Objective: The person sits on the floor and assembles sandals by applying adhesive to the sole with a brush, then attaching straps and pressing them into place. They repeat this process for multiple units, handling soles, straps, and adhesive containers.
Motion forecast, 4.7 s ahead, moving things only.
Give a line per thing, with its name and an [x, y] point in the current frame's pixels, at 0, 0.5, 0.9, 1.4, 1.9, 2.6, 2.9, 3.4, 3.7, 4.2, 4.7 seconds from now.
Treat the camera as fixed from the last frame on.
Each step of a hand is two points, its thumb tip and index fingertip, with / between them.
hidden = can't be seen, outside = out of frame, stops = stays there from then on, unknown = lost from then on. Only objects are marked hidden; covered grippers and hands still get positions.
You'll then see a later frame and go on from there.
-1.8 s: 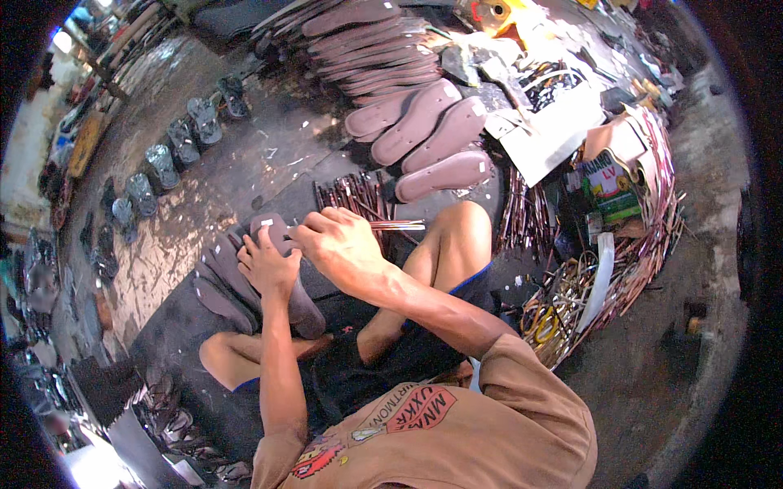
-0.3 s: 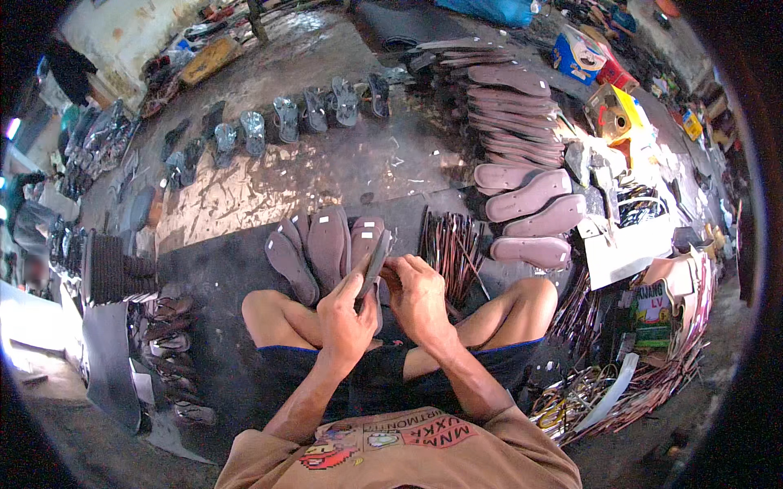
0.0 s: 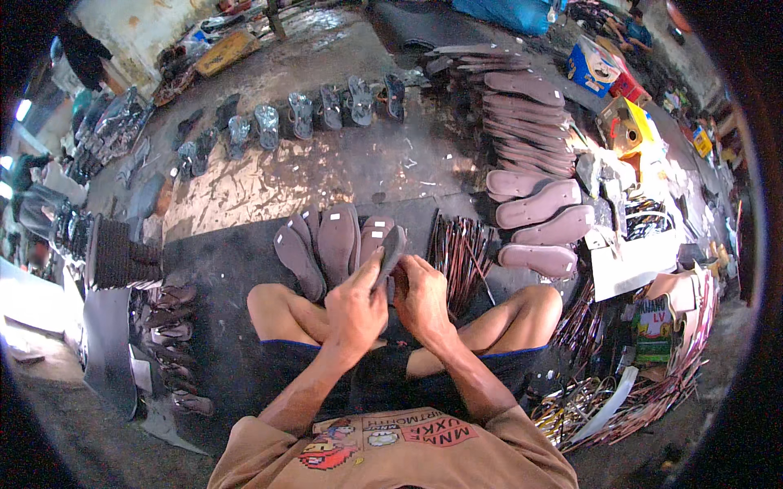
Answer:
mauve sandal sole: [389, 258] [375, 255] [378, 255] [379, 249] [386, 245] [391, 241] [390, 244] [392, 238] [411, 248] [397, 251] [379, 247]
glossy brown sandal strap: [400, 274] [392, 257] [392, 262] [396, 257] [400, 254] [404, 247] [403, 248] [409, 244] [433, 270] [424, 267] [422, 241]
left hand: [380, 278]/[377, 255] [378, 271]/[369, 270] [384, 279]/[376, 266] [379, 267]/[372, 256] [381, 266]/[376, 243] [391, 264]/[383, 248] [388, 254]/[384, 246] [389, 258]/[379, 252] [392, 271]/[399, 240] [379, 278]/[374, 250] [362, 297]/[355, 256]
right hand: [399, 275]/[395, 262] [392, 258]/[396, 252] [395, 265]/[396, 256] [394, 259]/[397, 252] [399, 258]/[401, 249] [407, 255]/[408, 239] [403, 249]/[407, 240] [403, 245]/[410, 237] [417, 259]/[418, 250] [403, 269]/[407, 256] [427, 248]/[431, 236]

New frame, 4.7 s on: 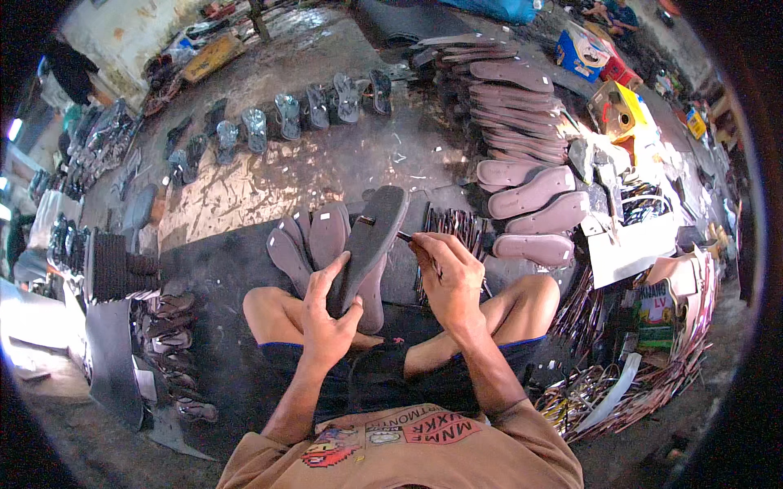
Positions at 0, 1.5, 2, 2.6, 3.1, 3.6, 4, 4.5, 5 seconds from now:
mauve sandal sole: [368, 248] [354, 230] [375, 219] [375, 238] [388, 243] [348, 252] [358, 261] [369, 270] [360, 274]
glossy brown sandal strap: [411, 241] [402, 214] [412, 208] [394, 219] [411, 243] [378, 263] [382, 265] stops
left hand: [355, 300]/[344, 259] [355, 268]/[355, 249] [377, 269]/[363, 251] [361, 260]/[375, 247] [373, 288]/[372, 260] [360, 264]/[350, 246] [367, 272]/[359, 264] [372, 279]/[366, 260] [360, 278]/[354, 260]
right hand: [417, 247]/[420, 235] [393, 263]/[400, 256] [384, 265]/[397, 260] [410, 260]/[398, 260] [414, 277]/[418, 262] [386, 262]/[389, 253] stops

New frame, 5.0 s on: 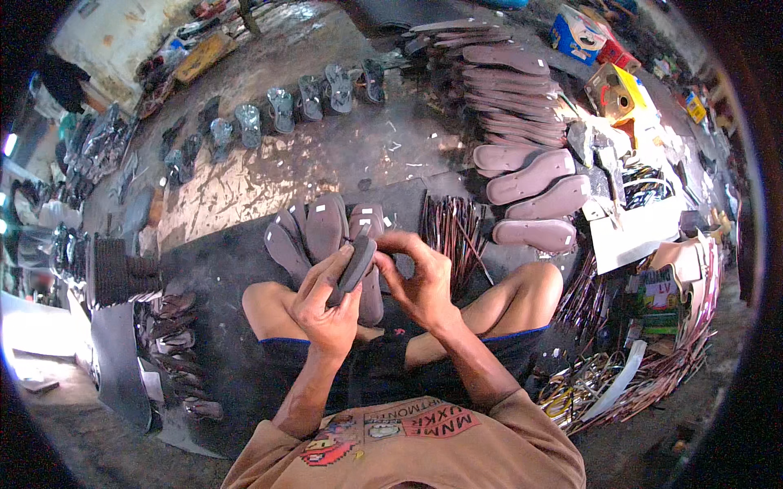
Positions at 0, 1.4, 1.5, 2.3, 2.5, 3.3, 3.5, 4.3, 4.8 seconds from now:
mauve sandal sole: [355, 267] [358, 267] [363, 270] [405, 274] [412, 275] [187, 385] hidden hidden hidden
glossy brown sandal strap: [379, 259] [380, 261] [385, 259] [407, 266] [409, 271] hidden hidden hidden hidden
glossy brown sandal strap: hidden hidden hidden hidden hidden hidden hidden [385, 247] [370, 261]
left hand: [355, 271]/[348, 253] [364, 271]/[353, 255] [363, 276]/[353, 256] [375, 311]/[381, 293] [407, 308]/[392, 285] [193, 385]/[182, 395] [192, 323]/[182, 317] [365, 259]/[362, 246] [363, 271]/[363, 256]
right hand: [382, 257]/[384, 241] [380, 255]/[377, 246] [380, 261]/[379, 243] [419, 233]/[416, 219] [411, 258]/[453, 200] [464, 201]/[472, 192] [450, 197]/[461, 185] [397, 258]/[390, 243] [375, 282]/[373, 266]

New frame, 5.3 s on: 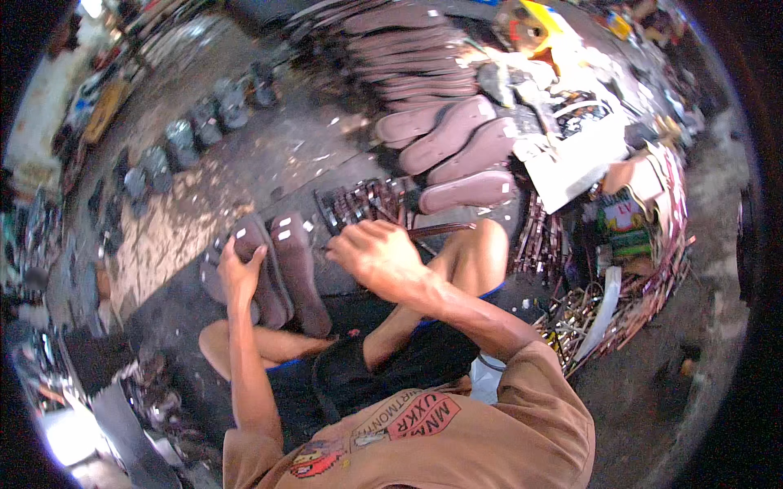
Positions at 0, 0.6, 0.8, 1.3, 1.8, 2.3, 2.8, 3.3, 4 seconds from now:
mauve sandal sole: [259, 267] [255, 258] [255, 258] [255, 258] [255, 258] [273, 259] [277, 281] [291, 279] [287, 272]
glossy brown sandal strap: [410, 232] [307, 256] [314, 288] [304, 274] [308, 268] [337, 239] [304, 275] [319, 280] [315, 263]
left hand: [260, 252]/[231, 238] [294, 266]/[283, 244] [284, 280]/[278, 266] [301, 285]/[299, 269] [304, 275]/[308, 264] [273, 252]/[254, 238] [294, 293]/[276, 272] [302, 295]/[285, 267] [303, 286]/[289, 260]
right hand: [338, 260]/[345, 249] [312, 256]/[310, 254] [331, 247]/[327, 245] [313, 287]/[306, 275] [319, 283]/[313, 268] [330, 243]/[333, 239] [304, 281]/[307, 268] [318, 280]/[311, 267] [321, 272]/[315, 258]

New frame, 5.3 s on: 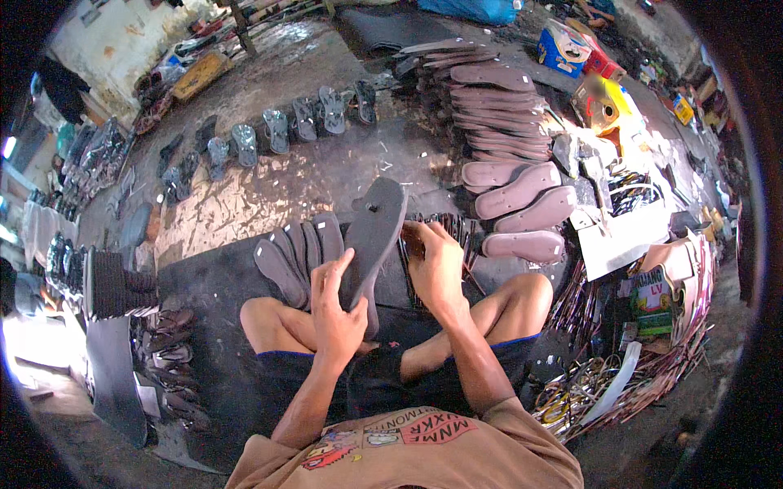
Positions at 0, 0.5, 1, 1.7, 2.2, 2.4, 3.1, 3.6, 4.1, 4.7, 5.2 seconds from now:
mauve sandal sole: [369, 242] [340, 222] [350, 217] [380, 243] [334, 257] [339, 255] [358, 272] [361, 279] [338, 316] [182, 381] hidden
glossy brown sandal strap: [405, 242] [385, 194] [388, 199] [392, 214] [392, 268] [377, 268] [385, 274] [387, 276] [340, 305] hidden hidden
left hand: [353, 294]/[345, 252] [339, 270]/[341, 249] [356, 275]/[349, 255] [360, 280]/[370, 261] [314, 267]/[297, 243] [338, 259]/[325, 238] [354, 280]/[344, 260] [353, 284]/[341, 269] [282, 338]/[286, 328] [186, 371]/[193, 364] [387, 238]/[387, 219]
right hand: [409, 238]/[407, 222] [385, 253]/[387, 246] [371, 270]/[386, 262] [392, 279]/[375, 272] [425, 245]/[418, 241] [389, 249]/[390, 235] [373, 270]/[372, 257] [377, 270]/[383, 242] [379, 271]/[376, 240] [434, 223]/[448, 219] [408, 240]/[413, 235]

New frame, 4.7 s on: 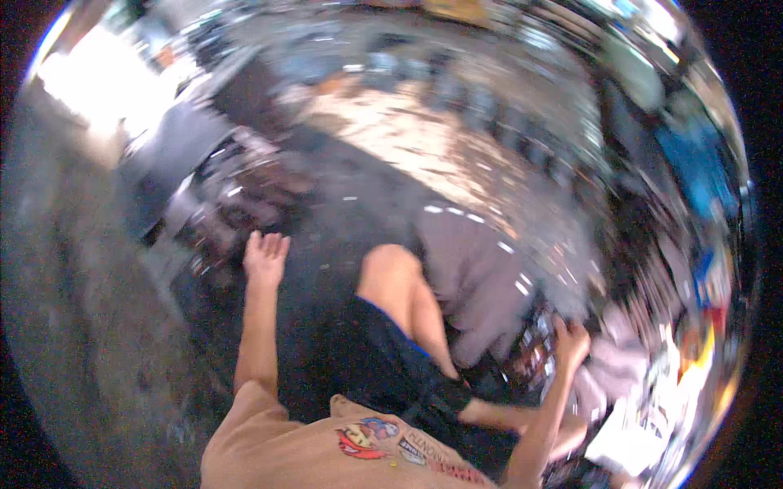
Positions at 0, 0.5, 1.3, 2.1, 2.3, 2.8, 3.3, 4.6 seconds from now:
mauve sandal sole: [502, 320] [502, 320] [502, 320] [502, 320] [502, 320] [502, 320] [522, 318] [529, 319]
glossy brown sandal strap: hidden [554, 332] [520, 283] [549, 318] [539, 327] [571, 372] [536, 334] [534, 332]
left hand: [250, 234]/[260, 232] [565, 324]/[572, 308] [516, 260]/[519, 249] [542, 324]/[548, 309] [531, 309]/[535, 303] [500, 306]/[507, 263] [524, 327]/[526, 310] [523, 331]/[523, 322]
right hand: [559, 319]/[567, 324] [561, 330]/[563, 327] [539, 283]/[544, 284] [545, 334]/[549, 324] [539, 337]/[553, 326] [554, 329]/[562, 325] [537, 339]/[543, 334] [532, 337]/[537, 331]

